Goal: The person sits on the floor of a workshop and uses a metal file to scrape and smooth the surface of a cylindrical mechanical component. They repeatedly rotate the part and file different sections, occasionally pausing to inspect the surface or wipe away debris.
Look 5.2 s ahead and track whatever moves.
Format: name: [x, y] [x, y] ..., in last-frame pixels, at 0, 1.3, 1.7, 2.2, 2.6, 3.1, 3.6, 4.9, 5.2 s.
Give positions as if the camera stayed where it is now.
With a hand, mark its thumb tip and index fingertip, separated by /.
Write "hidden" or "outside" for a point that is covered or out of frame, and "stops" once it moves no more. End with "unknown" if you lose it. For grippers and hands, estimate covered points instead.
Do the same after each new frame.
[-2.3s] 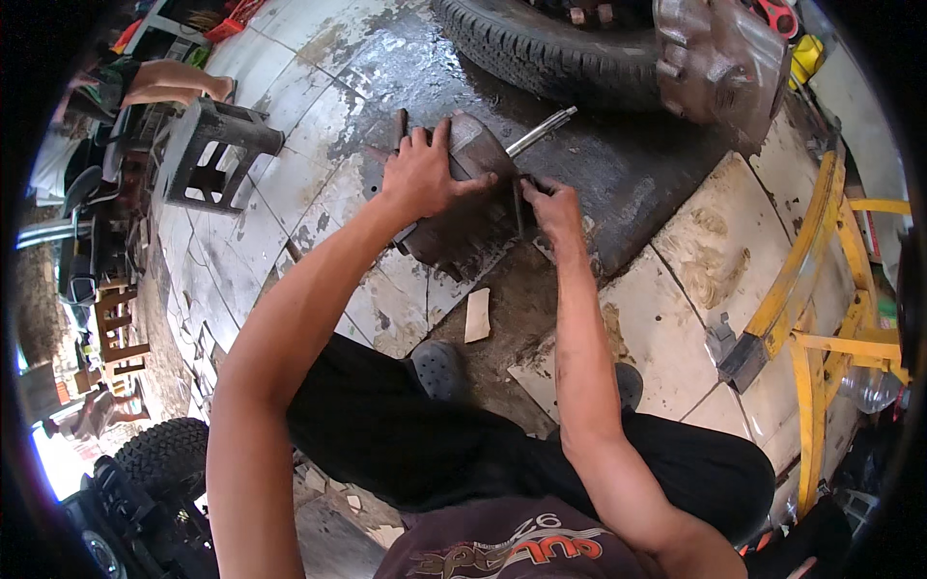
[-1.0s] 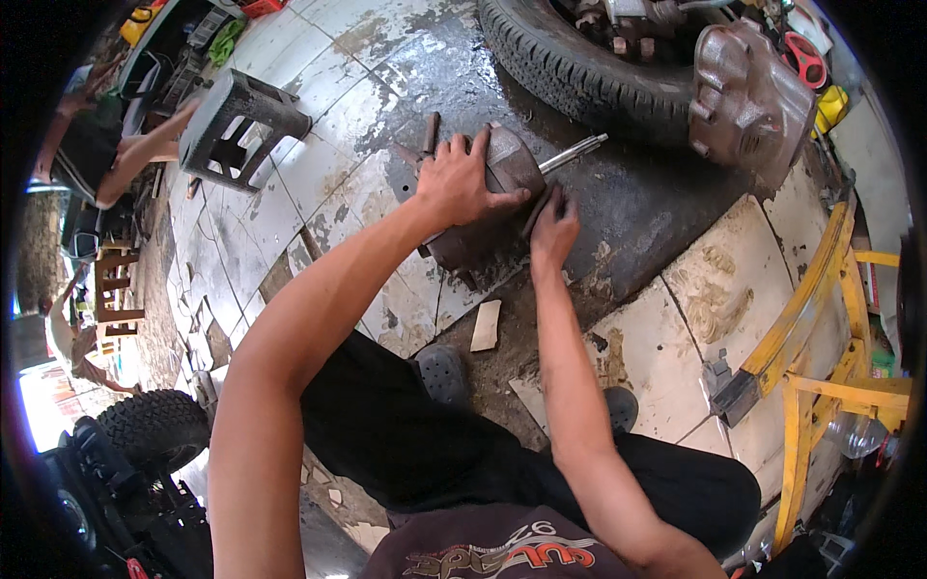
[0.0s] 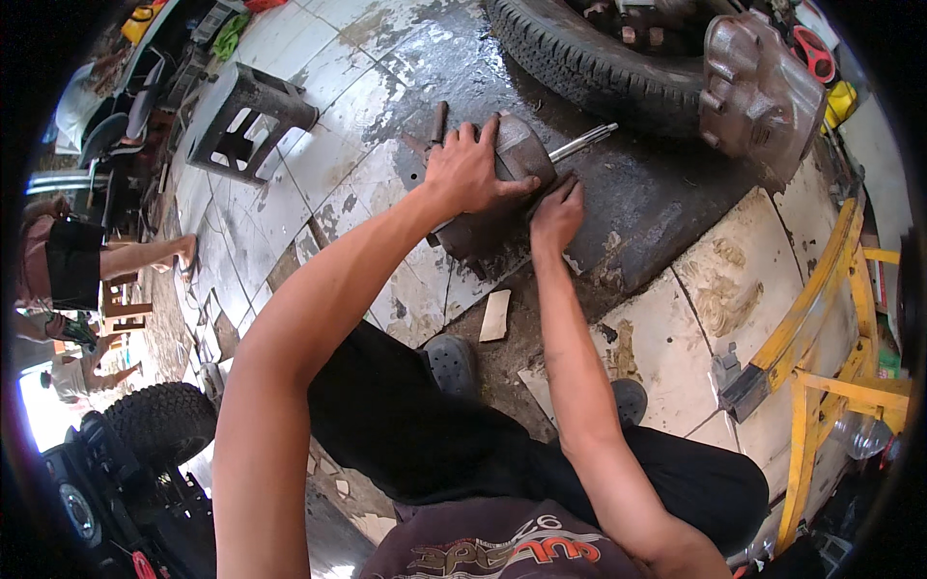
dark flat metal file: [550, 193] [545, 194] [543, 196] [597, 227] [560, 203] [543, 199] [539, 202] [592, 221] [580, 199]
left hand: [534, 190]/[487, 117] [533, 186]/[486, 113] [531, 187]/[484, 116] [528, 184]/[507, 126] [516, 168]/[485, 170] [499, 183]/[479, 128] stops
right hand: [564, 177]/[562, 181] [562, 180]/[561, 178] [554, 181]/[556, 179] [610, 209]/[598, 211] [574, 197]/[575, 195] [526, 218]/[560, 181] [533, 195]/[557, 173] [582, 215]/[584, 212] [590, 193]/[585, 190]

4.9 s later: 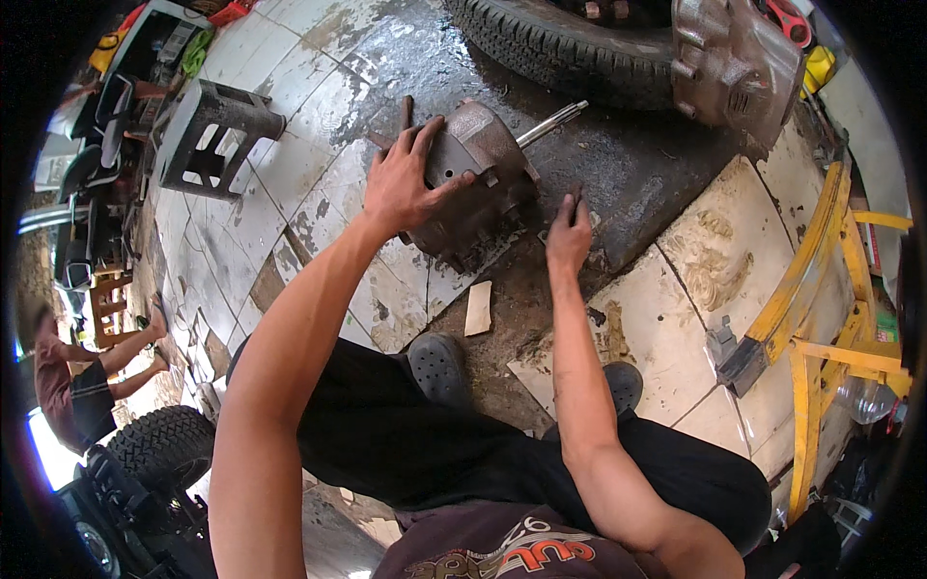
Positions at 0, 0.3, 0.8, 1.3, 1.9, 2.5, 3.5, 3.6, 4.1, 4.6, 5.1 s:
dark flat metal file: [574, 203] [558, 182] [544, 182] [547, 191] [534, 193] [531, 191] [529, 191] [529, 193] [532, 196] [541, 197] [533, 194]
right hand: [563, 198]/[565, 194] [568, 175]/[564, 171] [547, 182]/[552, 176] [550, 182]/[552, 174] [537, 179]/[543, 188] [537, 171]/[533, 174] [535, 167]/[540, 169] stops

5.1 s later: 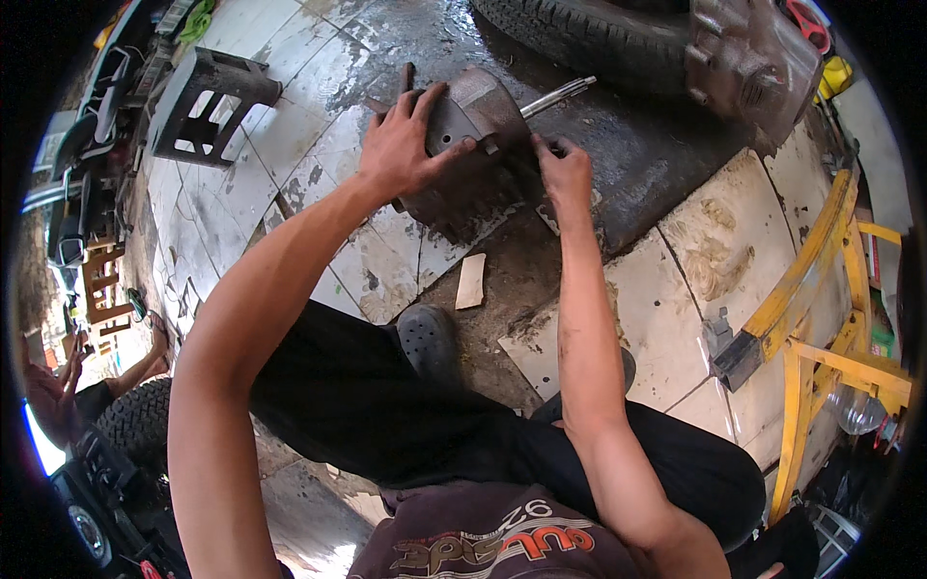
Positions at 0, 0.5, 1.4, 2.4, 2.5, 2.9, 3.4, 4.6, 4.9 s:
dark flat metal file: [530, 166] [530, 164] [521, 162] [522, 167] [521, 155] [522, 166] [522, 157] [526, 168] [533, 199]
right hand: [533, 139]/[542, 144] [531, 135]/[544, 144] [528, 137]/[540, 143] [535, 137]/[553, 139] [527, 126]/[545, 137] [534, 133]/[544, 140] [535, 131]/[550, 139] [544, 127]/[556, 138] [550, 166]/[549, 168]

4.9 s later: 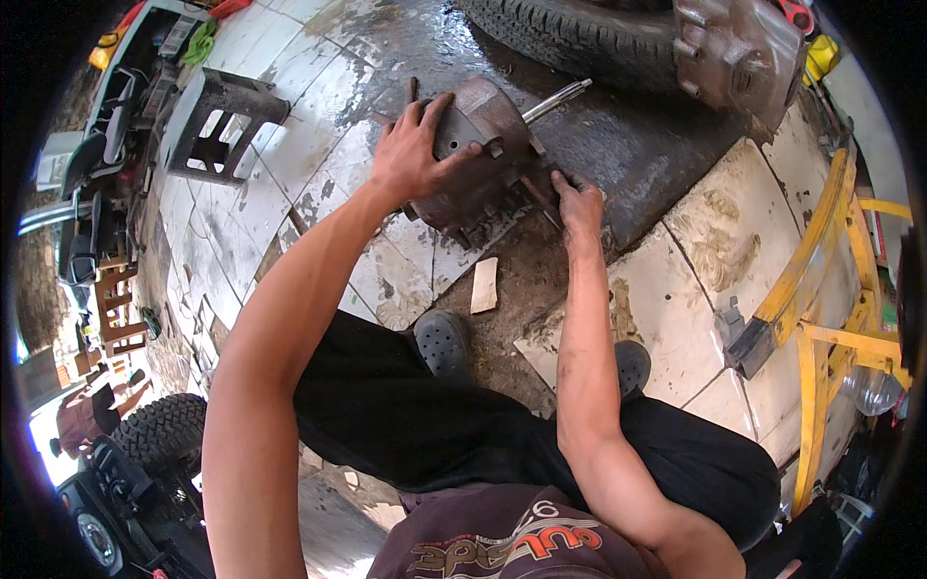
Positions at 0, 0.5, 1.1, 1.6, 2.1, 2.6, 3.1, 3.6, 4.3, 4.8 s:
dark flat metal file: [540, 201] [535, 177] [524, 174] [518, 159] [533, 146] [517, 161] [527, 161] [552, 158] [532, 198] [517, 187]
left hand: [478, 151]/[446, 95] [475, 151]/[445, 93] [476, 151]/[447, 93] [478, 152]/[446, 93] [482, 149]/[453, 88] [471, 152]/[443, 93] [477, 150]/[449, 91] [483, 149]/[450, 94] [460, 149]/[434, 94] [461, 148]/[438, 91]
right hand: [554, 168]/[554, 170] [542, 149]/[550, 149] [537, 139]/[532, 140] [535, 132]/[541, 137] [547, 136]/[548, 143] [532, 139]/[536, 144] [538, 137]/[534, 138] [576, 131]/[559, 147] [549, 176]/[547, 174] [510, 180]/[523, 182]

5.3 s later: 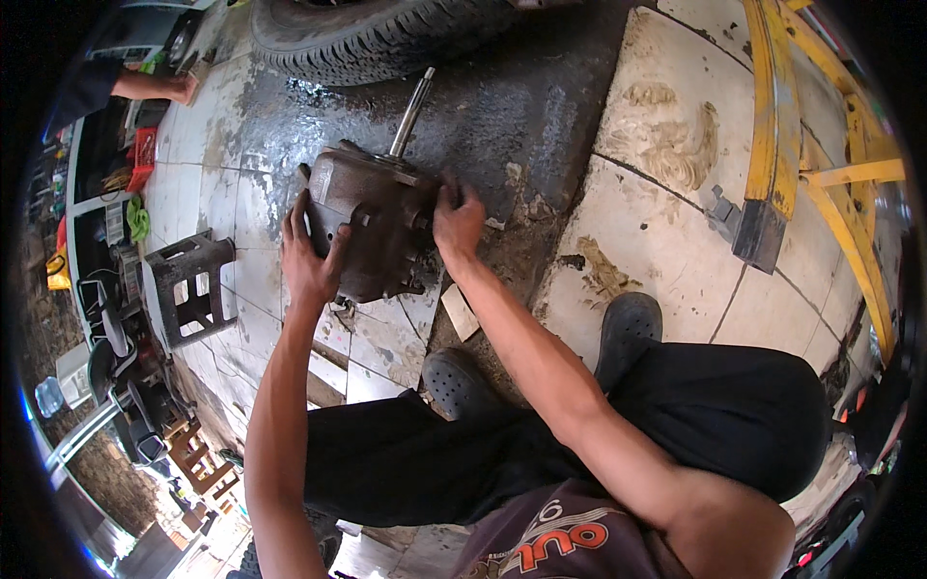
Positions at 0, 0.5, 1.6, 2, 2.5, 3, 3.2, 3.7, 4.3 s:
dark flat metal file: [450, 190] [441, 191] [436, 193] [427, 208] [434, 209] [435, 198] [436, 195] [439, 191] [429, 191]
right hand: [447, 183]/[452, 177] [432, 194]/[436, 177] [423, 181]/[433, 180] [415, 198]/[430, 181] [420, 209]/[442, 192] [432, 196]/[437, 180] [433, 195]/[437, 178] [437, 188]/[437, 177] [416, 211]/[432, 189]

